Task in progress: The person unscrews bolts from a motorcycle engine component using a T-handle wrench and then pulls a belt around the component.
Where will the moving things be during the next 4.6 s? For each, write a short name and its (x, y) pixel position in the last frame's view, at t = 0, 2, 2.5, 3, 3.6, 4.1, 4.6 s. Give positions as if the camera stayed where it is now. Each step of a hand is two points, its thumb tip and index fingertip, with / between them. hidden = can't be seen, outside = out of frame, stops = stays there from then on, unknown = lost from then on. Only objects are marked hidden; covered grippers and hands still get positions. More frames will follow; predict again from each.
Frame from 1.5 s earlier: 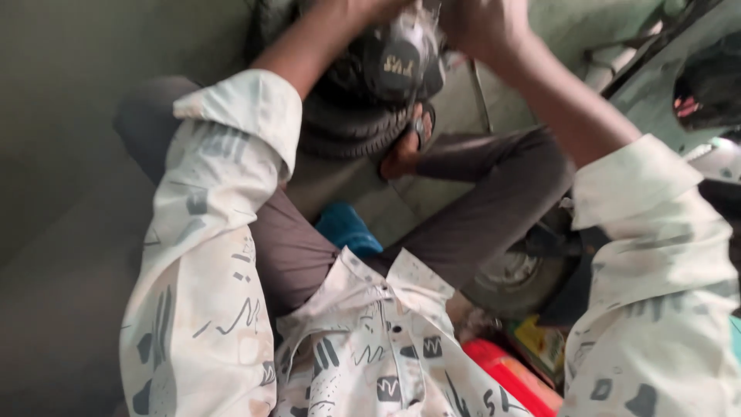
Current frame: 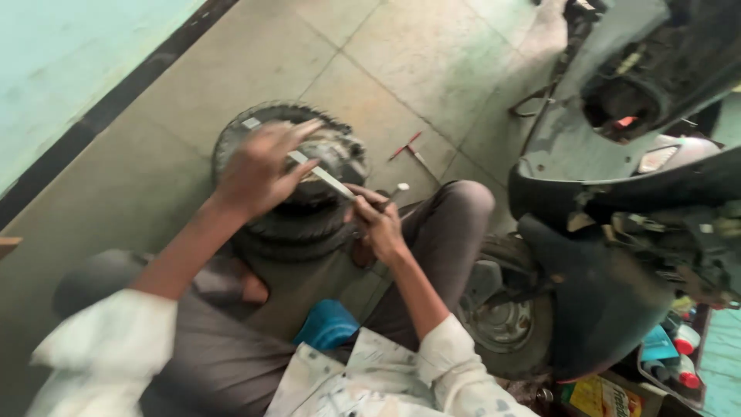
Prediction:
steel T-handle socket wrench: (336, 185) (337, 172) (340, 150) (343, 122) (343, 123) (337, 120) (359, 111)
left hand: (314, 165)/(315, 122) (326, 159)/(335, 153) (333, 136)/(342, 138) (346, 99)/(356, 102) (358, 106)/(355, 118) (349, 110)/(355, 108) (340, 111)/(351, 110)
right hand: (358, 196)/(346, 188) (347, 191)/(331, 176) (334, 167)/(322, 164) (337, 144)/(328, 139) (332, 142)/(323, 137) (326, 134)/(317, 133) (335, 122)/(323, 112)

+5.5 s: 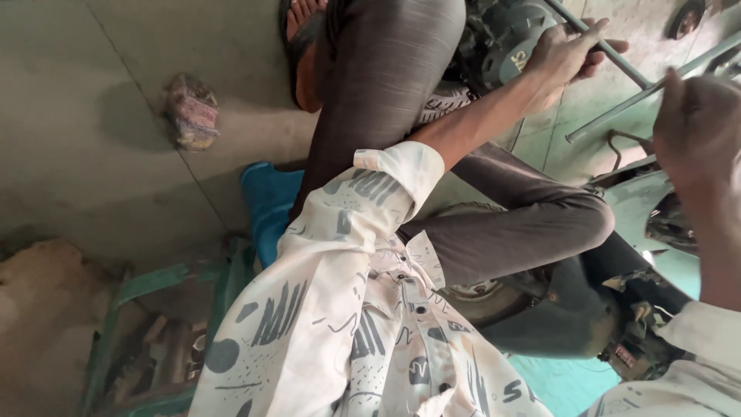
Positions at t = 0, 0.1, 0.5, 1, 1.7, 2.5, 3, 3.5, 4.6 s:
left hand: (605, 21)/(606, 22) (606, 23)/(605, 23) (606, 27)/(611, 42) (605, 32)/(611, 44) (596, 33)/(603, 42) (604, 29)/(611, 47) (600, 41)/(608, 55) stops
right hand: (667, 103)/(680, 93) (671, 104)/(685, 83) (675, 100)/(671, 108) (666, 85)/(674, 104) (653, 99)/(667, 97) (686, 101)/(698, 79) (666, 98)/(691, 112) (660, 94)/(695, 80) (657, 110)/(681, 99)

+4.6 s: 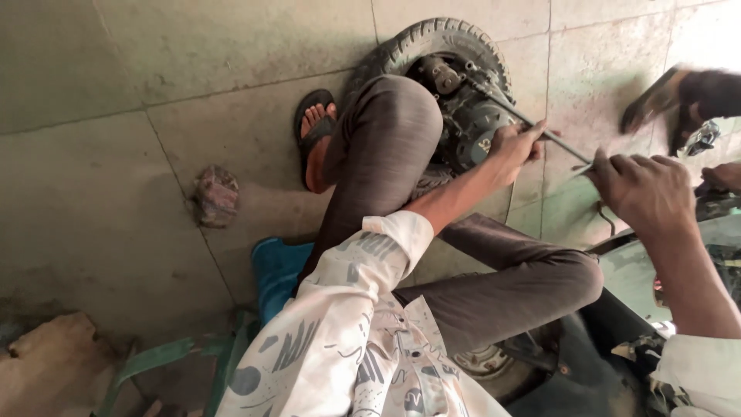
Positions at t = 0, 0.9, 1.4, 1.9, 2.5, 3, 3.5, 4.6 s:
steel T-handle socket wrench: (558, 141) (554, 142) (553, 146) (541, 155) (544, 164) (546, 157) (542, 155) (543, 148)
left hand: (543, 125)/(550, 136) (534, 127)/(546, 136) (531, 131)/(542, 140) (519, 134)/(523, 143) (516, 139)/(520, 148) (516, 136)/(522, 146) (513, 132)/(517, 140) (518, 127)/(523, 137)
right hand: (588, 170)/(605, 161) (592, 162)/(609, 161) (592, 169)/(606, 166) (591, 183)/(604, 165) (580, 188)/(601, 171) (593, 183)/(606, 170) (580, 173)/(603, 172) (581, 176)/(600, 162)

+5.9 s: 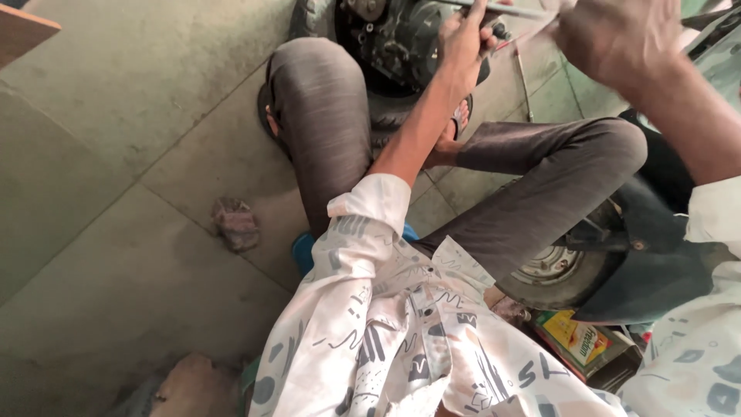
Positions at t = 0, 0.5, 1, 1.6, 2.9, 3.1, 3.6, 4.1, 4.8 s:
steel T-handle socket wrench: (509, 10) (501, 4) outside (492, 1) (510, 1) (498, 21) (501, 22) (504, 8) (495, 5)
left hand: outside/(487, 9) (467, 2)/(479, 9) outside outside/(480, 0) outside/(487, 8) (462, 7)/(468, 16) (470, 7)/(480, 16) outside/(484, 5) outside/(491, 7)
right hand: (559, 23)/(576, 14) (561, 5)/outside outside (521, 8)/(553, 31) (544, 14)/(581, 36) (550, 7)/outside (537, 13)/(557, 20) (527, 3)/(549, 47) (528, 8)/(531, 21)

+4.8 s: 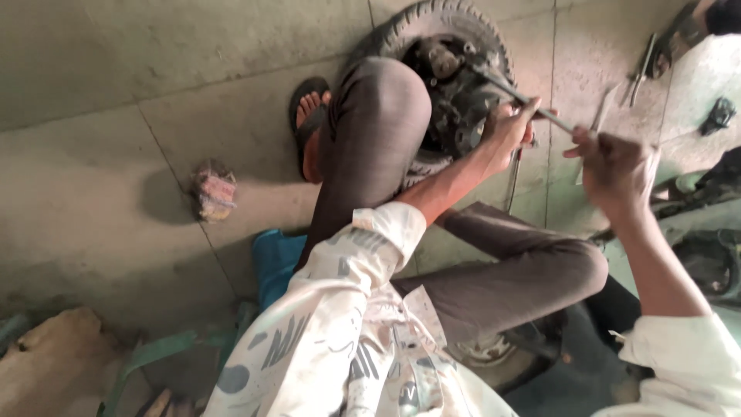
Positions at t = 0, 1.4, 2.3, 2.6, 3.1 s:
steel T-handle socket wrench: (552, 118) (540, 134) (540, 137) (539, 142) (569, 125)
left hand: (538, 103)/(543, 117) (539, 120)/(539, 129) (538, 123)/(541, 136) (538, 125)/(537, 135) (557, 108)/(563, 114)
right hand: (583, 135)/(576, 146) (562, 157)/(553, 141) (556, 150)/(551, 144) (554, 158)/(548, 151) (603, 125)/(603, 118)

